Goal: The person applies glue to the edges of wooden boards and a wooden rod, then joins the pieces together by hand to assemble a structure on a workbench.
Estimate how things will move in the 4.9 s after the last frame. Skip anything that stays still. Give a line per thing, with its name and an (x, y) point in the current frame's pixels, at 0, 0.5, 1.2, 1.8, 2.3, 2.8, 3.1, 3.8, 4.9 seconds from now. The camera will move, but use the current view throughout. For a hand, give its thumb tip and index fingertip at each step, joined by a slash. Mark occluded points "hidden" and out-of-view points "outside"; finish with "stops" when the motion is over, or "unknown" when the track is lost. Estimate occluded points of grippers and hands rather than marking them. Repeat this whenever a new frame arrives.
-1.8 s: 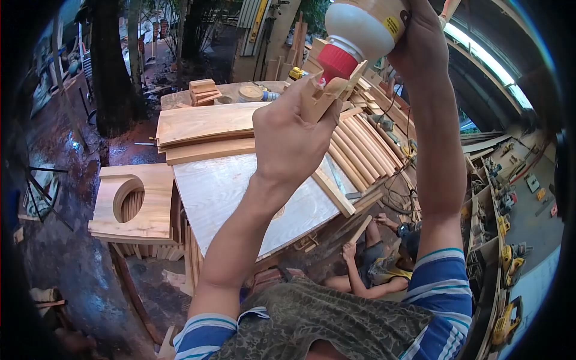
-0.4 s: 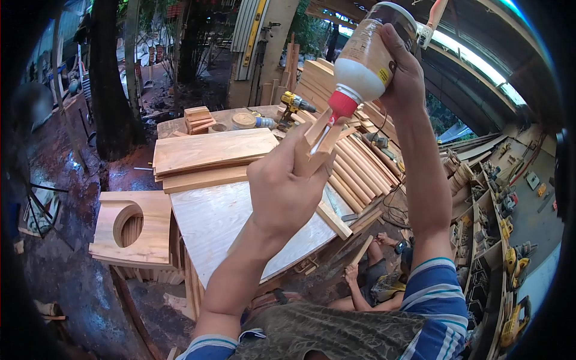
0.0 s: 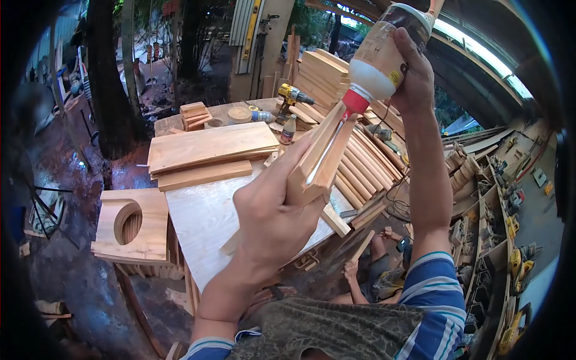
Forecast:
white glue bottle with red cap: (385, 56) (398, 70) (401, 74) (401, 77) (374, 80) (332, 140) (313, 152) stops
wooden panel with U-shaped cutout: (317, 162) (347, 163) (363, 158) (366, 158) (315, 149) (205, 136) (207, 127) (232, 114) (248, 181)
short wooden spline strip: hidden hidden hidden hidden hidden hidden hidden (295, 161) (220, 140)
left hand: (321, 187)/(308, 136) (342, 199)/(324, 161) (364, 212)/(333, 173) (359, 210)/(342, 173) (282, 197)/(235, 165) (105, 180)/(107, 160) (109, 191)/(124, 160) (185, 159)/(157, 145) (249, 183)/(229, 148)
right hand: (403, 33)/(388, 29) (410, 53)/(401, 50) (411, 62)/(405, 59) (412, 64)/(407, 62) (390, 58)/(376, 58) (338, 137)/(331, 131) (317, 164)/(307, 154) (301, 166)/(301, 167) (258, 102)/(230, 98)

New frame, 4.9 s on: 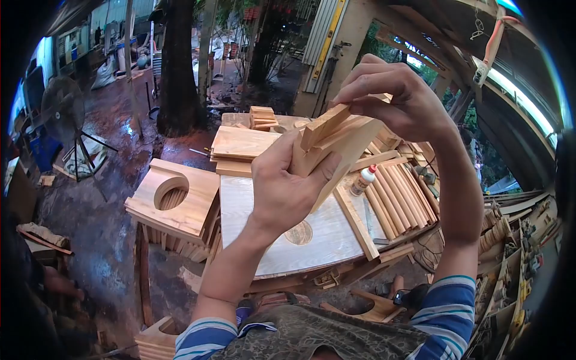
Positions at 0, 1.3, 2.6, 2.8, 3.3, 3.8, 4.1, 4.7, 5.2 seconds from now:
wooden panel with U-shaped cutout: (335, 157) (327, 151) (330, 138) (325, 137) (324, 140) (284, 143) (283, 137) (318, 144) (357, 138)
short wooden spline strip: (325, 125) (315, 112) (322, 106) (305, 119) (300, 118) (275, 116) (292, 103) (280, 103) (341, 107)
left hand: (337, 158)/(326, 133) (307, 142)/(288, 97) (309, 138)/(298, 101) (309, 135)/(298, 101) (306, 133)/(296, 102) (307, 145)/(237, 95) (303, 143)/(250, 94) (283, 125)/(266, 75) (339, 142)/(336, 96)
right hand: (355, 108)/(339, 101) (347, 100)/(333, 93) (325, 5)/(282, 7) (246, 61)/(237, 91) (265, 67)/(258, 89) (228, 80)/(212, 79) outside/(239, 14) (342, 172)/(343, 171) (340, 172)/(342, 171)

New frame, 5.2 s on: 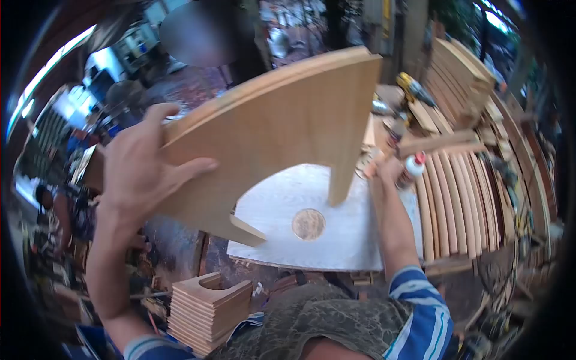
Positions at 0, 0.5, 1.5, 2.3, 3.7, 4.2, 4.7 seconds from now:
wooden panel with U-shaped cutout: (265, 139) (276, 158) (238, 141) (176, 156) (184, 148) (194, 146) (264, 143)
short wooden spline strip: (203, 110) (187, 126) (190, 101) (110, 134) (112, 133) (112, 130) (130, 130)
short wooden spline strip: hidden (375, 164) (385, 158) (201, 86) (197, 96) (187, 95) (234, 73)
left hand: (199, 161)/(173, 107) (179, 178)/(159, 131) (180, 148)/(164, 107) (166, 148)/(154, 83) (167, 142)/(163, 96) (169, 136)/(165, 94) (237, 117)/(229, 75)
right hand: (378, 158)/(384, 157) (382, 167)/(387, 168) (387, 161)/(391, 164) (224, 64)/(195, 70) (143, 64)/(168, 68) (149, 78)/(174, 63) (397, 71)/(391, 71)

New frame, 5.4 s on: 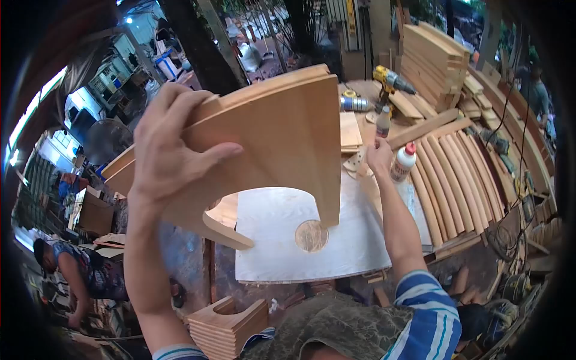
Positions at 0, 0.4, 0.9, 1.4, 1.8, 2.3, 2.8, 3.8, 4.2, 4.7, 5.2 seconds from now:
wooden panel with U-shaped cutout: (261, 153) (240, 171) (238, 177) (256, 160) (235, 168) (229, 168) (227, 161) (205, 179) (229, 157) (216, 163) (216, 174)
short wooden spline strip: (119, 163) (110, 172) (110, 169) (112, 168) (112, 163) (105, 169) (112, 160) (130, 154) (138, 146) (143, 142) (142, 143)
short wooden spline strip: (205, 106) (203, 112) (196, 111) hidden hidden hidden hidden (172, 127) (185, 115) hidden hidden
short wooden spline strip: (370, 144) (270, 81) (260, 87) (256, 88) (273, 81) (253, 81) (217, 93) (247, 92) (236, 95) hidden hidden
left hand: (230, 146)/(205, 98) (223, 155)/(205, 101) (221, 156)/(216, 88) (226, 149)/(222, 86) (224, 145)/(218, 87) (207, 145)/(192, 82) (200, 157)/(179, 121) (141, 191)/(116, 130) (150, 191)/(131, 143) (158, 186)/(127, 147) (154, 189)/(125, 142)
right hand: (373, 139)/(375, 134) (297, 58)/(284, 51) (276, 80)/(271, 73) (218, 76)/(241, 74) (196, 45)/(225, 50) outside/(206, 3) (162, 78)/(211, 81) (172, 80)/(217, 74) (182, 96)/(226, 82) (127, 128)/(177, 115) (127, 133)/(165, 104)

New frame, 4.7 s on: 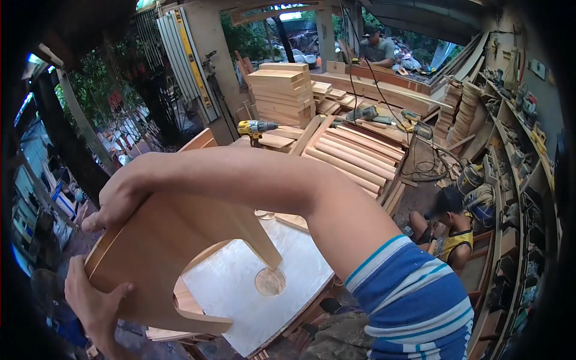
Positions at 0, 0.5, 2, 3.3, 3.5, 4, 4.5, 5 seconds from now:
wooden panel with U-shaped cutout: (162, 247) (167, 258) (215, 234) (301, 206) (353, 224) (334, 275) (302, 297) (316, 273)
short wooden spline strip: hidden hidden hidden (271, 170) (339, 188) (323, 272) (302, 327) (313, 296)
grooved wooden rod: hidden hidden hidden (356, 180) (359, 175) (366, 212) (346, 246) (348, 242)
left hand: (127, 288)/(86, 261) (125, 293)/(82, 257) (186, 220)/(147, 198) (308, 234)/(312, 214) (373, 231)/(364, 186) (379, 238)/(357, 216) (358, 251)/(350, 240) (358, 243)/(350, 228)
right hand: (87, 231)/(116, 218) (92, 231)/(109, 205) (355, 196)/(356, 195) (363, 235)/(359, 229) (370, 227)/(372, 217) (382, 259)/(375, 250) (362, 244)/(357, 238) (365, 228)/(360, 225)

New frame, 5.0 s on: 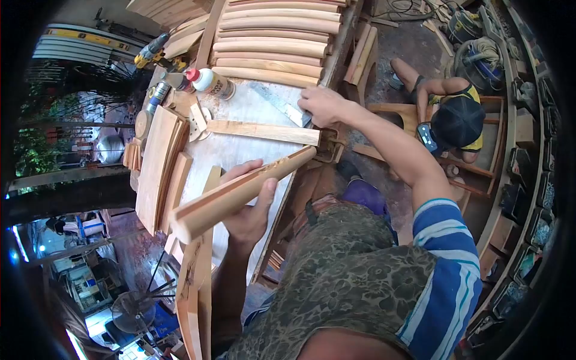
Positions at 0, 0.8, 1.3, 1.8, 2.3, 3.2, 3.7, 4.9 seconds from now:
wooden panel with U-shaped cutout: (198, 270) (190, 270) (189, 266) (191, 268) (188, 264) (188, 266) (190, 266) (177, 249)
short wooden spline strip: (191, 310) (184, 275) (180, 275) (173, 281) (168, 273) (165, 272) (167, 273) (187, 285)
grooved wooden rod: (248, 189) (265, 161) (268, 161) (283, 176) (281, 170) (283, 167) (291, 164) (229, 164)
metal try square: (284, 106) (346, 179) (379, 320) (365, 172) (414, 232) (474, 288) (385, 175) (234, 66)
left hand: (268, 182)/(246, 163) (281, 153)/(268, 137) (275, 156)/(271, 136) (299, 170)/(290, 150) (294, 164)/(291, 142) (288, 166)/(294, 142) (290, 165)/(300, 148) (257, 147)/(226, 137)
right hand: (314, 112)/(306, 108) (377, 175)/(367, 164) (390, 228)/(373, 208) (355, 165)/(347, 150) (386, 182)/(371, 164) (423, 213)/(412, 199) (359, 174)/(352, 153) (272, 80)/(264, 78)

